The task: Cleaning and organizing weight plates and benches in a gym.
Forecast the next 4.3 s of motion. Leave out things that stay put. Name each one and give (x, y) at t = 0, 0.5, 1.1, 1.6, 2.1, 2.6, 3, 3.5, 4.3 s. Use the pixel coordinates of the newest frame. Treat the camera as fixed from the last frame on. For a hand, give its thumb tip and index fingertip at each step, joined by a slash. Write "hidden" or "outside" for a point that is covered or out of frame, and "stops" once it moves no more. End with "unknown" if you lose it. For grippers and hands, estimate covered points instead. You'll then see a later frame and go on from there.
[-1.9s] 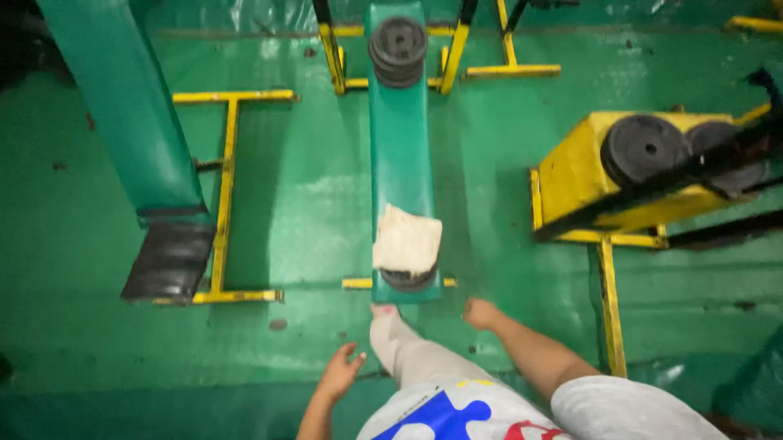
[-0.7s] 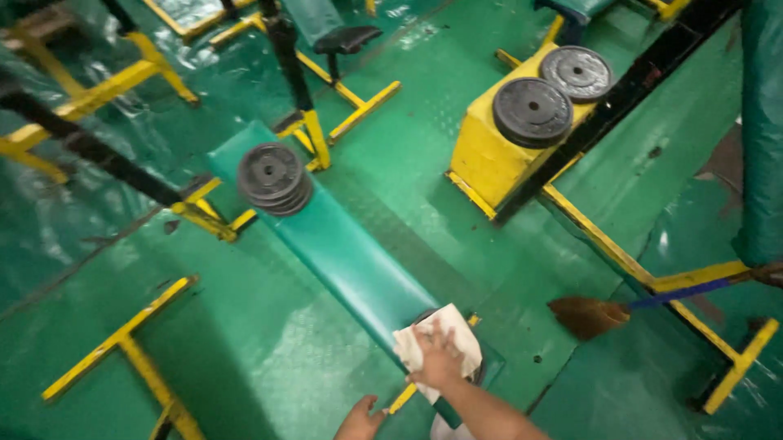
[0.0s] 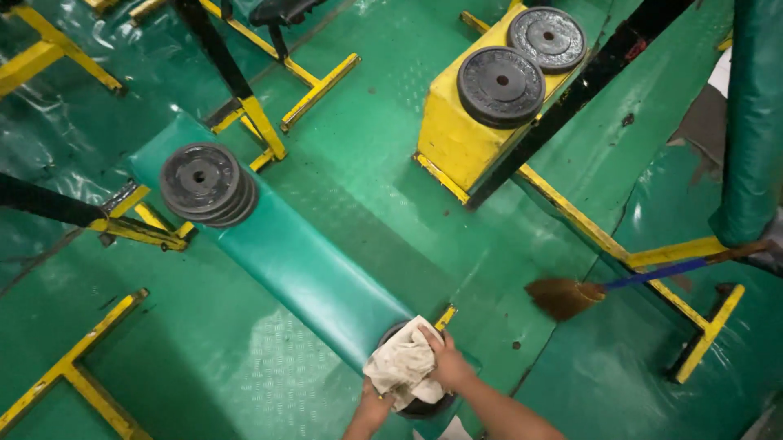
cream cleaning cloth: (406, 362) (409, 352) (414, 362) (424, 362) (409, 405) outside outside (143, 418) outside
black weight plate with raised lettering: (416, 364) (414, 360) (417, 374) (420, 365) (416, 399) outside outside (149, 420) outside
left hand: (394, 394)/(366, 372) (401, 376)/(368, 358) (400, 377)/(369, 363) (410, 372)/(373, 369) (350, 410)/(376, 404) outside outside outside outside
right hand: (428, 377)/(422, 324) (423, 349)/(436, 316) (428, 358)/(435, 345) (435, 350)/(446, 340) (418, 405)/(433, 367) outside outside (74, 434)/(99, 387) outside

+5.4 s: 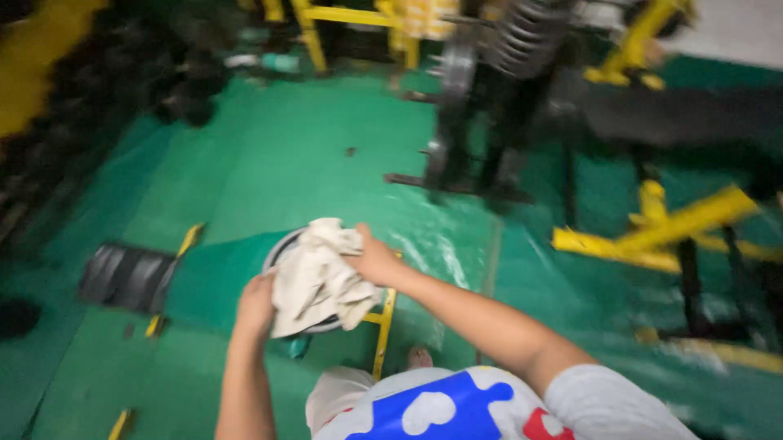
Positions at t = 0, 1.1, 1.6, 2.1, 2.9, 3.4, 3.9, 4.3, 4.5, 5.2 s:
cream cleaning cloth: (321, 280) (307, 293) (291, 292) (280, 287) (267, 308) (239, 331) (241, 306) (227, 329) (238, 312) (250, 338)
black weight plate with raised lettering: (316, 280) (296, 298) (283, 303) (261, 309) (254, 318) (266, 309) (265, 320) (263, 319) (259, 317) (261, 312)
left hand: (271, 281)/(273, 280) (241, 306)/(241, 305) (227, 325)/(216, 320) (236, 347)/(193, 332) (242, 336)/(205, 330) (235, 352)/(206, 341) (231, 360)/(208, 340) (227, 360)/(179, 350) (226, 361)/(182, 349) (224, 360)/(186, 348)
right hand: (340, 258)/(359, 225) (319, 255)/(319, 230) (295, 268)/(298, 244) (279, 269)/(283, 243) (260, 294)/(238, 265) (269, 357)/(226, 337) (255, 308)/(217, 306) (245, 343)/(197, 341) (255, 314)/(222, 321) (279, 333)/(243, 346)

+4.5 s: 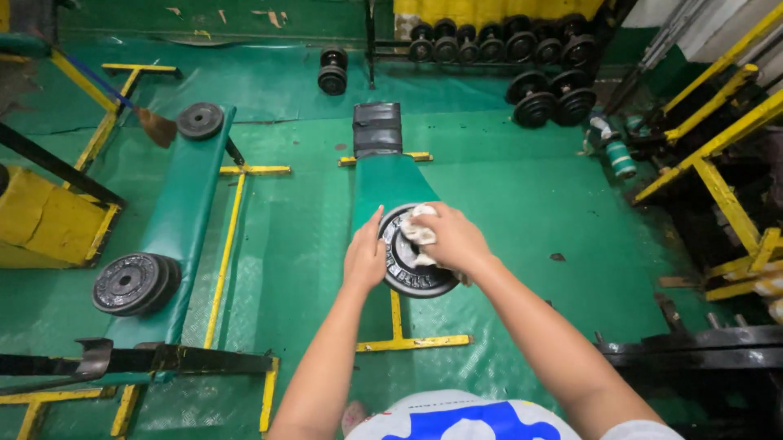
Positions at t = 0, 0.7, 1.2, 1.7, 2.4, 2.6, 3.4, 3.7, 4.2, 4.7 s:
cream cleaning cloth: (421, 233) (408, 252) (439, 237) (436, 234) (442, 228) (448, 254) (445, 259) (421, 245) (450, 267) (435, 217)
right hand: (424, 246)/(410, 225) (419, 272)/(402, 250) (425, 259)/(436, 226) (433, 246)/(430, 229) (440, 239)/(436, 229) (446, 271)/(440, 259) (446, 281)/(432, 266) (416, 253)/(408, 245) (446, 290)/(437, 271) (432, 225)/(427, 218)

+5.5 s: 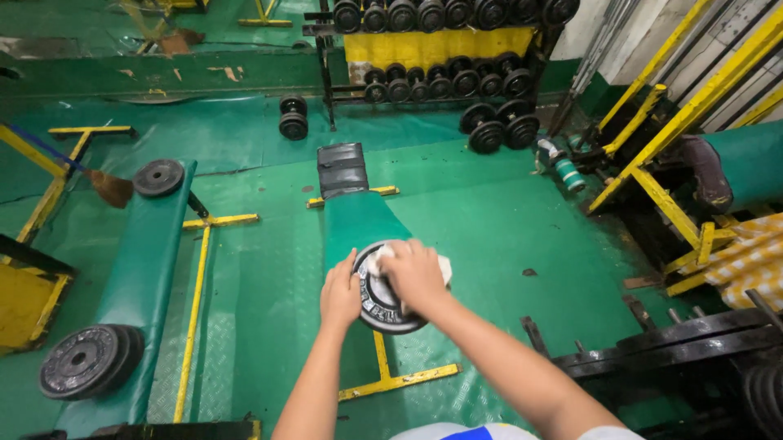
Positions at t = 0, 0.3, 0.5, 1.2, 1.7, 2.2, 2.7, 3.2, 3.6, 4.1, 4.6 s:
cream cleaning cloth: (391, 260) (431, 261) (430, 291) (416, 258) (391, 250) (429, 289) (389, 258) (389, 274) (386, 275) (379, 273) (428, 262)
right hand: (389, 269)/(386, 269) (429, 270)/(426, 262) (432, 306)/(426, 295) (410, 268)/(404, 259) (388, 256)/(385, 255) (432, 305)/(425, 295) (387, 267)/(383, 263) (384, 282)/(381, 283) (379, 285)/(374, 282) (373, 283)/(370, 279) (419, 267)/(420, 263)

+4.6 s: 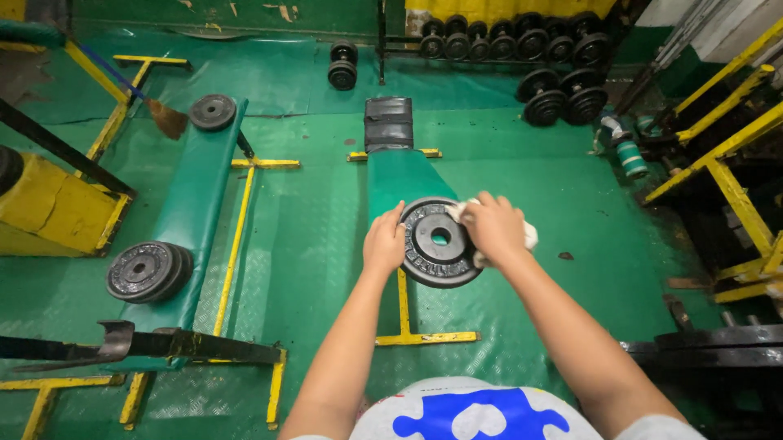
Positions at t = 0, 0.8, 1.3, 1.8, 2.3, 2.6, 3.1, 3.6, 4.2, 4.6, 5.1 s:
cream cleaning cloth: (475, 218) (430, 218) (451, 245) (438, 204) (445, 240) (475, 243) (439, 223) (434, 243) (471, 226) (443, 247) (462, 215)
right hand: (464, 221)/(466, 217) (429, 223)/(426, 220) (453, 261)/(447, 252) (435, 212)/(429, 205) (444, 257)/(428, 240) (429, 238)/(415, 225) (433, 228)/(425, 220) (428, 255)/(420, 247) (467, 236)/(460, 230) (435, 256)/(430, 251) (458, 219)/(454, 212)

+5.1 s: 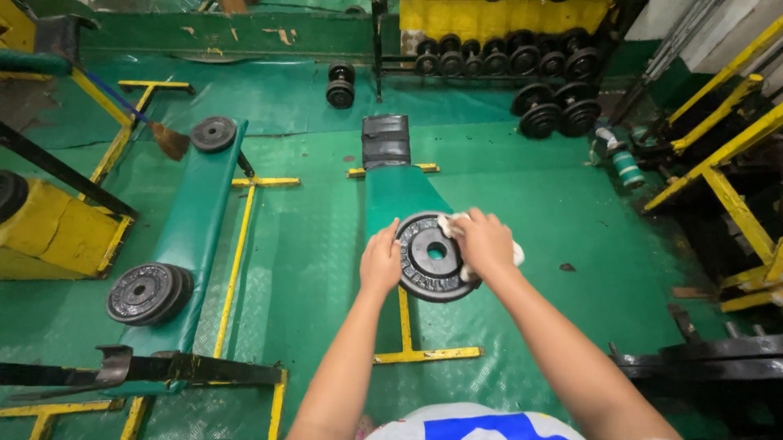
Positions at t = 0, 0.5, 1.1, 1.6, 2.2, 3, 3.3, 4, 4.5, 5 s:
cream cleaning cloth: (459, 227) (429, 250) (468, 242) (426, 252) (453, 229) (417, 254) (422, 227) (464, 260) (421, 249) (453, 231)
right hand: (455, 232)/(451, 225) (421, 258)/(419, 251) (463, 251)/(459, 241) (421, 264)/(417, 255) (448, 231)/(447, 225) (414, 266)/(412, 263) (416, 231)/(415, 230) (457, 270)/(455, 261) (416, 260)/(411, 254) (445, 240)/(447, 232)

